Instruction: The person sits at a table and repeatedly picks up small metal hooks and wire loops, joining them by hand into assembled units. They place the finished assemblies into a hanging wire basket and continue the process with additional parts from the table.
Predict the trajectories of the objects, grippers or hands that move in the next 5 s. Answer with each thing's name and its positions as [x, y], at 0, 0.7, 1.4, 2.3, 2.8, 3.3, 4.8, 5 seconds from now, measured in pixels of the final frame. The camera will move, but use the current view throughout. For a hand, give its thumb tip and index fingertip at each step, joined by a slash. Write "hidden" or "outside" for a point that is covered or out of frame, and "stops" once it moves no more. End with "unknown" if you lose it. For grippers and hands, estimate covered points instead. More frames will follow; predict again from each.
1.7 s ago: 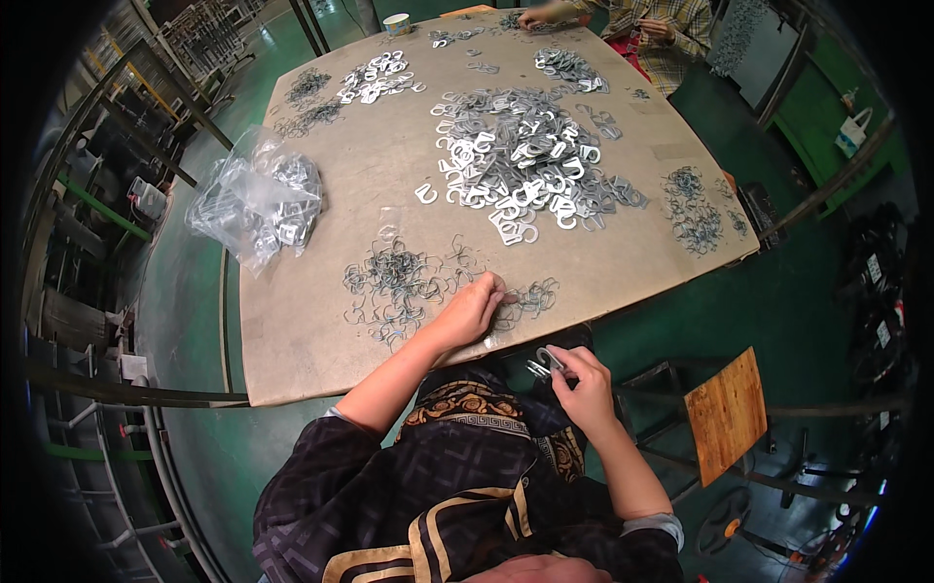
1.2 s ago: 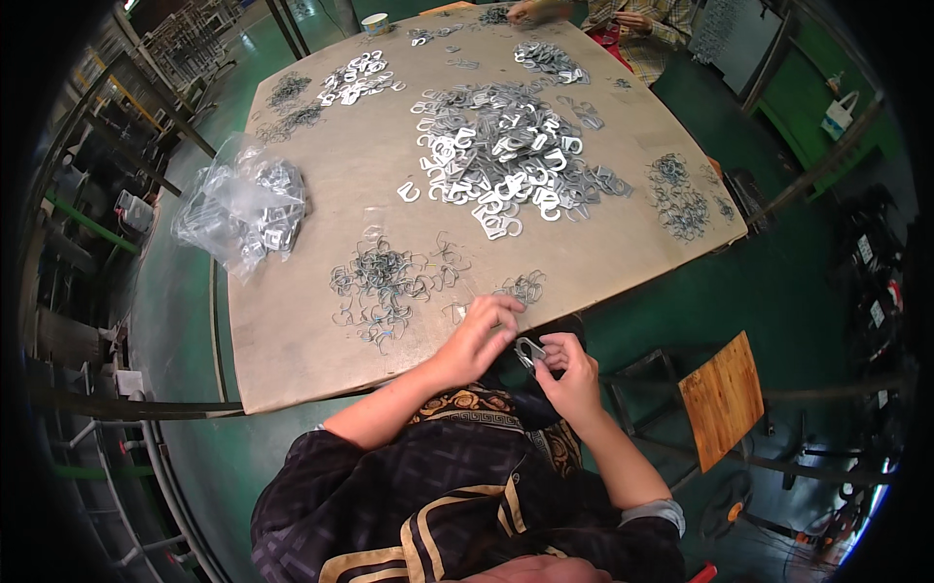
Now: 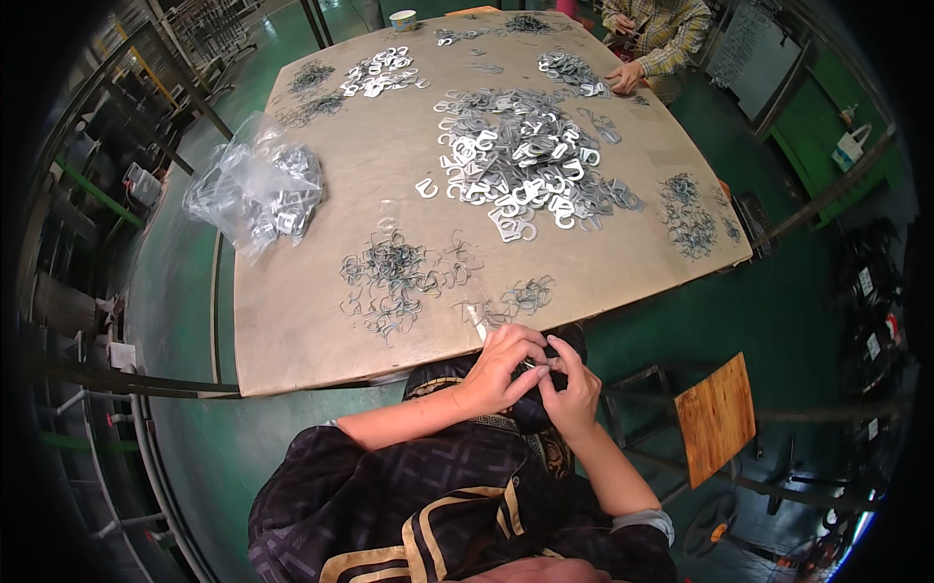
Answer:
bunch of linked metal hooks: [541, 364] [534, 378] [532, 377] [539, 389] [533, 385] [528, 364] stops
flat silver hook: hidden hidden hidden hidden [528, 234] [540, 346] hidden hidden
left hand: [541, 371]/[541, 359] [536, 382]/[530, 377] [534, 380]/[529, 374] [546, 400]/[542, 390] [542, 394]/[536, 384] [533, 371]/[528, 364] [523, 364]/[526, 358] [523, 365]/[527, 361]
right hand: [543, 370]/[553, 338] [561, 404]/[561, 385] outside/[532, 581] [542, 271]/[546, 255] [539, 242]/[543, 242] [553, 350]/[549, 352] [531, 370]/[537, 366] [528, 376]/[534, 369]

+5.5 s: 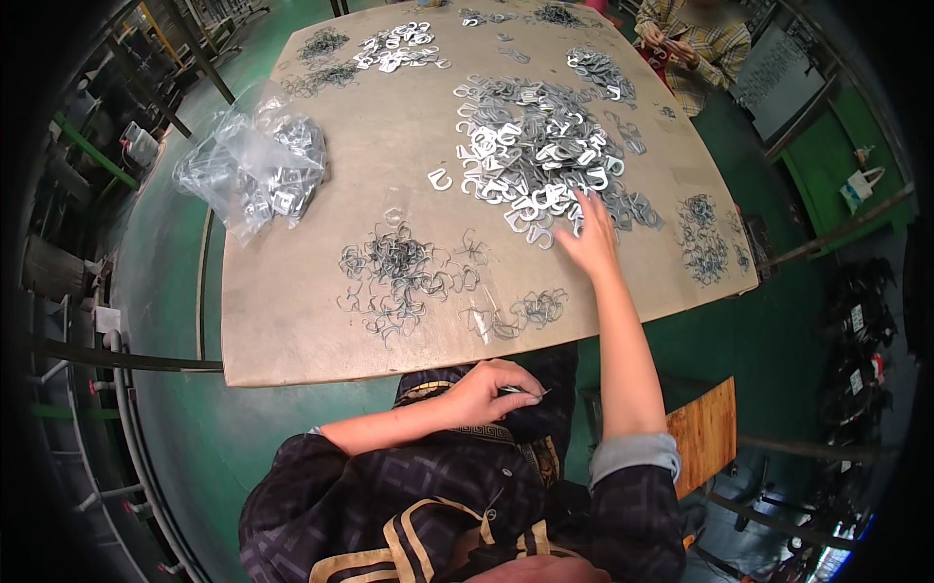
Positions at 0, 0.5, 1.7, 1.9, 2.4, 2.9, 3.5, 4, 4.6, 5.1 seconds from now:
bunch of linked metal hooks: [525, 391] [531, 398] [519, 375] [523, 375] [534, 371] [531, 366] [527, 374] stops
flat silver hook: hidden hidden [547, 321] [542, 356] hidden hidden hidden hidden hidden hidden
left hand: [533, 403]/[536, 396] [537, 410]/[541, 402] [529, 383]/[531, 376] [532, 383]/[535, 373] [454, 286]/[456, 283] [462, 284]/[463, 278] [466, 288]/[467, 282] [502, 336]/[503, 326] [467, 277]/[470, 274] [483, 273]/[492, 264]
right hand: [556, 228]/[578, 191] [535, 270]/[542, 240] [550, 326]/[547, 328] [551, 365]/[550, 365] [554, 378]/[557, 372] [550, 378]/[552, 372] [542, 384]/[544, 376] [546, 387]/[547, 381] [542, 385]/[543, 378] [538, 383]/[539, 377]

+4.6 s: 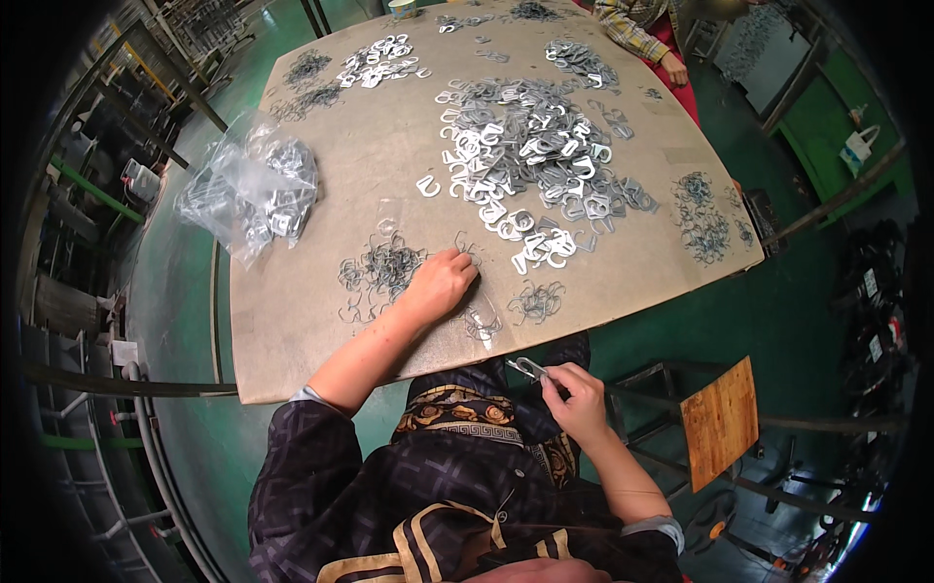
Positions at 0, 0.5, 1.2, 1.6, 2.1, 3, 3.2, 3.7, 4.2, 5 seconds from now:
bunch of linked metal hooks: [525, 369] [523, 369] [527, 366] [531, 365] [537, 365] [530, 382] [526, 367] [527, 363] [544, 359] [545, 360]
flat silver hook: hidden hidden hidden hidden hidden [575, 250] [561, 277] [539, 347] hidden hidden
left hand: [464, 279]/[467, 275] [479, 273]/[488, 263] [473, 280]/[479, 269] [507, 317]/[509, 314] [534, 373]/[534, 365] [539, 393]/[537, 386] [536, 375]/[535, 369] [537, 373]/[533, 363] [496, 318]/[490, 301] [482, 262]/[482, 252]
right hand: [545, 380]/[545, 372] [541, 378]/[541, 372] [543, 377]/[545, 370] [544, 373]/[546, 367] [541, 376]/[542, 367] [567, 258]/[577, 250] [566, 283]/[572, 279] [550, 355]/[553, 352] [571, 360]/[573, 356] [571, 364]/[574, 360]

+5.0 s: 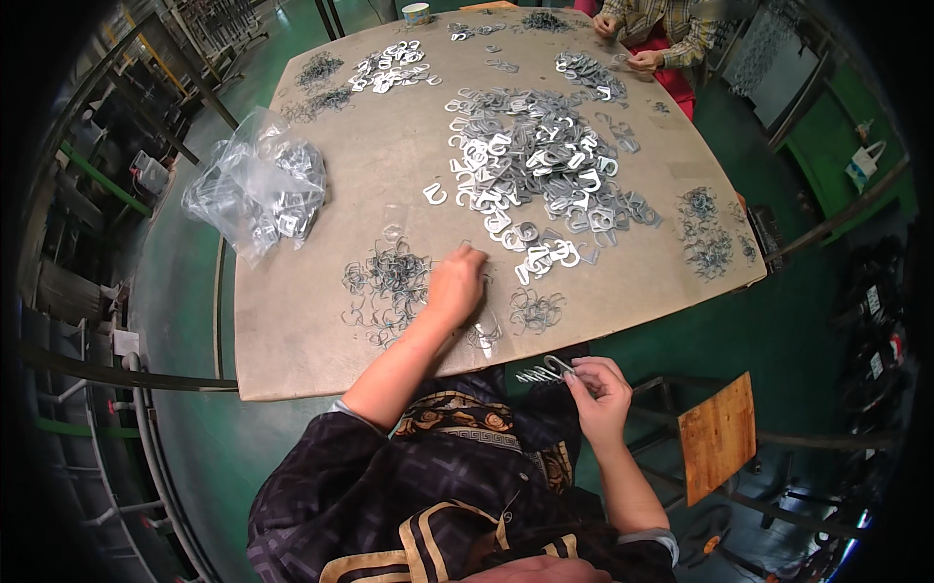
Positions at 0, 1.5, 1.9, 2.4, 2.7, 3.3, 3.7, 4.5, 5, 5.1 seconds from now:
bunch of linked metal hooks: [544, 370] [542, 369] [529, 380] [525, 383] [529, 383] [529, 364] [533, 366] [543, 360] stops
flat silver hook: hidden hidden hidden [550, 249] [559, 251] [553, 327] [548, 351] hidden hidden hidden
left hand: [486, 271]/[486, 261] [537, 377]/[535, 368] [536, 391]/[534, 383] [531, 394]/[530, 385] [534, 395]/[533, 386] [541, 374]/[537, 367] [538, 373]/[537, 365] [528, 349]/[529, 341] [550, 367]/[545, 358] [547, 379]/[544, 368]
right hand: [569, 375]/[573, 371] [547, 379]/[553, 373] [564, 303]/[566, 283] [546, 256]/[548, 245] [557, 259]/[562, 250] [561, 334]/[565, 329] [558, 362]/[564, 357] [561, 365]/[569, 359] [555, 370]/[560, 365] [563, 363]/[566, 361]

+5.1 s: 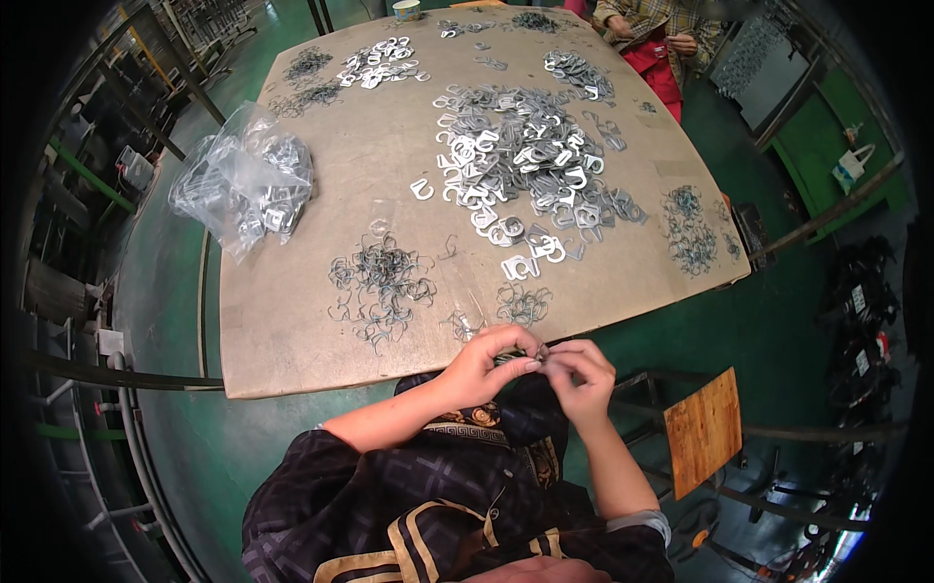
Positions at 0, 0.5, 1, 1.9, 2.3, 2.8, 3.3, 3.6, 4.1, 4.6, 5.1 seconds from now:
bunch of linked metal hooks: [533, 356] [515, 373] [507, 358] [524, 361] [523, 364] [512, 369] [513, 372] [510, 371] [524, 365] [518, 369] [517, 386]
flat silver hook: [528, 267] [532, 265] [531, 332] hidden hidden hidden hidden hidden hidden hidden hidden
left hand: [536, 372]/[533, 361] [528, 385]/[524, 376] [528, 368]/[523, 360] [447, 247]/[443, 243] [442, 256]/[443, 255] [452, 285]/[455, 281] [445, 287]/[444, 285] [438, 276]/[436, 274] [513, 377]/[514, 366] [520, 380]/[520, 371] [521, 395]/[520, 387]
right hand: [551, 356]/[554, 355] [537, 276]/[537, 258] [539, 336]/[541, 322] [549, 361]/[552, 353] [539, 368]/[542, 360] [529, 376]/[531, 367] [526, 380]/[528, 369] [524, 379]/[524, 370] [534, 372]/[542, 350] [560, 355]/[564, 337] [507, 272]/[522, 260]

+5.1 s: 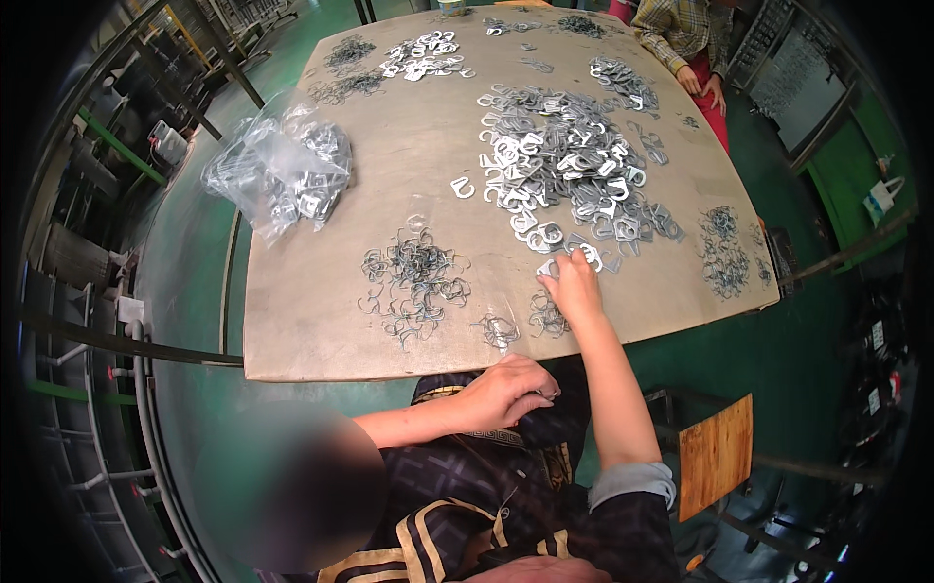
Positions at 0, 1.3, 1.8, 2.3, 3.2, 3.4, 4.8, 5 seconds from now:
bunch of linked metal hooks: [543, 395] [562, 360] [564, 366] [557, 368] [563, 371] [572, 367] [613, 378] [589, 382]
flat silver hook: [549, 268] [574, 353] hidden hidden hidden hidden hidden hidden
left hand: [545, 405]/[545, 397] [455, 310]/[435, 278] [452, 279]/[461, 266] [469, 285]/[465, 283] [558, 380]/[559, 369] [572, 378]/[571, 369] [600, 391]/[619, 365] [578, 388]/[581, 381]
right hand: [541, 278]/[557, 268] [588, 367]/[591, 363] [591, 374]/[594, 369] [578, 376]/[580, 372] [574, 380]/[573, 372] [576, 378]/[583, 368] [600, 382]/[614, 377] [593, 380]/[596, 375]

